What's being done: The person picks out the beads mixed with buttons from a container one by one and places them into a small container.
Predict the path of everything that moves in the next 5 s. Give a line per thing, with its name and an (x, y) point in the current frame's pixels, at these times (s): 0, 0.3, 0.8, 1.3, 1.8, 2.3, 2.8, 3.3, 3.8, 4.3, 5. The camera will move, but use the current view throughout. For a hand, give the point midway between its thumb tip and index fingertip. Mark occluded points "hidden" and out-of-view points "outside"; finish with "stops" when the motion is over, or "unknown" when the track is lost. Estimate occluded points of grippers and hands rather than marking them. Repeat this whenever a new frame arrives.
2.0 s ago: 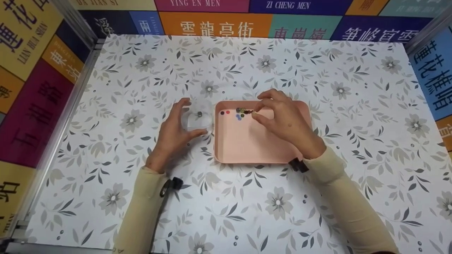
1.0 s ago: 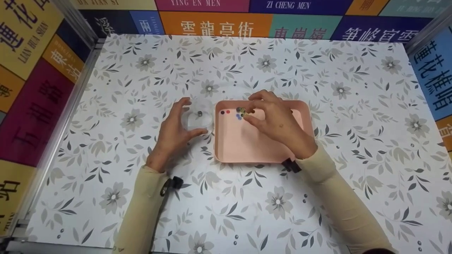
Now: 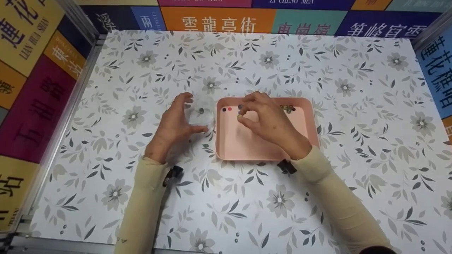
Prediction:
small olive-green glass bead: (239, 116) (238, 117) (234, 115) (228, 115) (222, 115) (219, 118) (217, 119) (214, 117) hidden hidden hidden
right hand: (243, 115) (242, 115) (238, 113) (232, 112) (227, 113) (223, 116) (222, 117) (218, 115) (216, 116) (217, 116) (223, 115)

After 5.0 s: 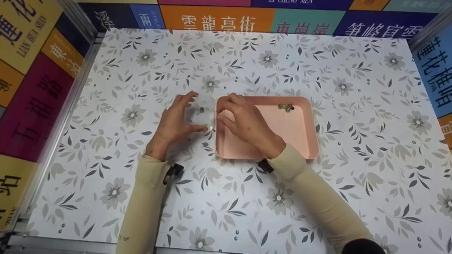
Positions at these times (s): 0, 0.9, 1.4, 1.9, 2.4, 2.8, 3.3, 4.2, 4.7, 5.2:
right hand: (223, 113) (233, 111) (236, 110) (247, 108) (261, 107) (269, 107) (273, 106) (282, 109) (291, 111) (295, 110)

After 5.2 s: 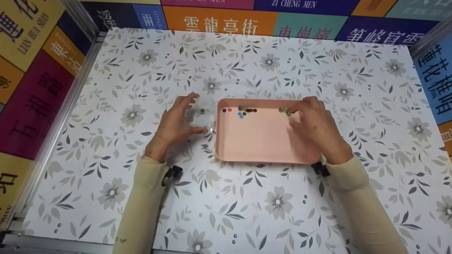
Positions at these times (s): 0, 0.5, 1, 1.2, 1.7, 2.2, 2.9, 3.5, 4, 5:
small olive-green glass bead: (289, 114) (289, 114) (289, 115) (289, 117) (289, 119) (289, 120) (291, 118) (298, 111) (301, 108) (298, 105)
right hand: (295, 114) (296, 113) (294, 113) (294, 115) (293, 118) (294, 119) (297, 116) (302, 109) (305, 107) (302, 104)

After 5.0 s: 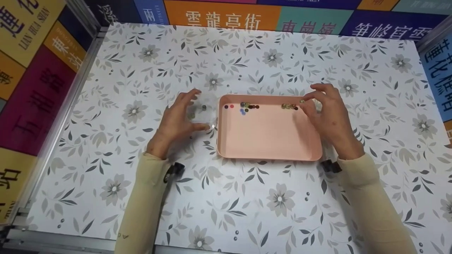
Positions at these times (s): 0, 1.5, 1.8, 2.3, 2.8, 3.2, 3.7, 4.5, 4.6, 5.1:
small olive-green glass bead: (302, 102) (288, 105) (282, 106) (275, 108) (267, 110) (262, 111) (260, 111) (253, 112) stops
right hand: (306, 100) (291, 103) (286, 104) (278, 106) (270, 108) (266, 109) (264, 109) (257, 109) stops

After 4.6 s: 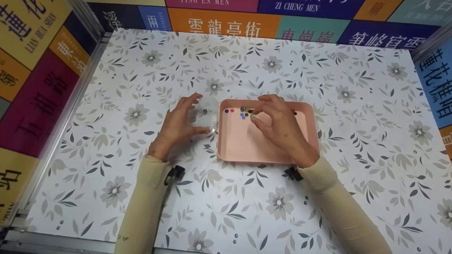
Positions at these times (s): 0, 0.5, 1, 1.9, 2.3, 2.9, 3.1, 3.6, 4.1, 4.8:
small olive-green glass bead: (252, 116) (251, 116) (247, 117) (243, 118) (240, 119) (238, 119) (237, 120) (233, 120) (231, 119) (226, 119)
right hand: (257, 114) (255, 114) (251, 114) (247, 116) (244, 116) (242, 117) (242, 118) (238, 118) (235, 117) (231, 117)

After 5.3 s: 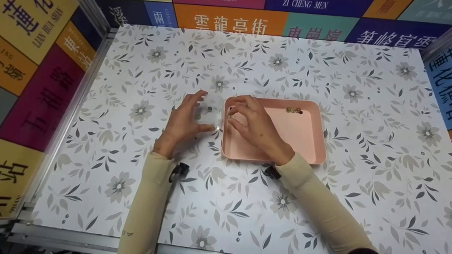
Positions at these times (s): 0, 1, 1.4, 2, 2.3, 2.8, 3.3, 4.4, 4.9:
right hand: (233, 114) (229, 114) (226, 113) (225, 113) (226, 113) (227, 114) (232, 116) (248, 110) (255, 111)

